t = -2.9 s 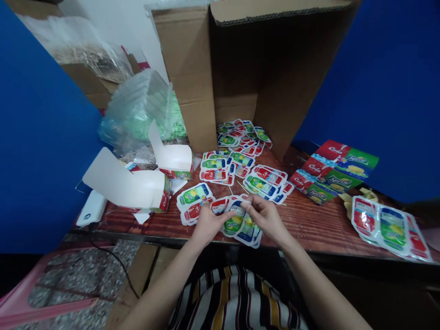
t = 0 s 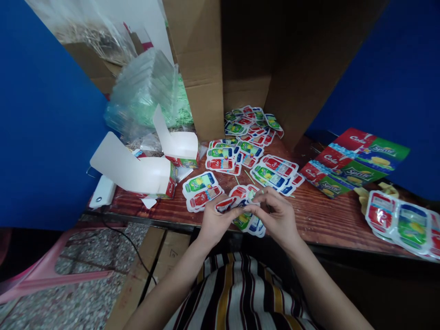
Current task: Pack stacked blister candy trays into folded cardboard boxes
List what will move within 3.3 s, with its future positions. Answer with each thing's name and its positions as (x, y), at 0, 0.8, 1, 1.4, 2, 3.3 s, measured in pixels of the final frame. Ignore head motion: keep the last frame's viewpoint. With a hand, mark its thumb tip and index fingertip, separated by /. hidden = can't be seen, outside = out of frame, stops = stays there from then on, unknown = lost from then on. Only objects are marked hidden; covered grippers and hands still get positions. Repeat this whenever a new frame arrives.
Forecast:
red and green blister candy tray: (235, 209) (225, 214) (224, 214) (225, 216) (221, 215) (225, 213)
small pale green plastic stick: (250, 177) (250, 177) (250, 177) (251, 175) hidden (253, 186)
left hand: (246, 209)/(238, 212) (232, 214)/(228, 207) (231, 213)/(227, 206) (231, 215)/(228, 208) (228, 213)/(225, 205) (234, 211)/(229, 207)
right hand: (247, 206)/(252, 207) (249, 192)/(252, 187) (248, 194)/(250, 183) (252, 184)/(247, 174) (246, 179)/(241, 166) (251, 187)/(249, 187)

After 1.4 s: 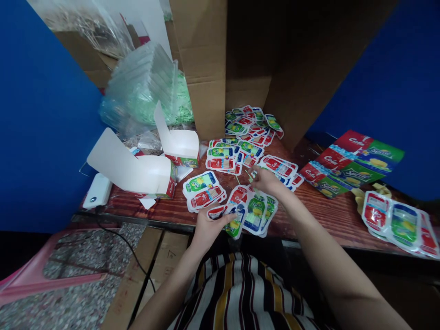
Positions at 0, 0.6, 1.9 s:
small pale green plastic stick: (252, 175) hidden (258, 187)
right hand: (253, 184)/(248, 174) (247, 179)/(242, 166) (257, 188)/(253, 188)

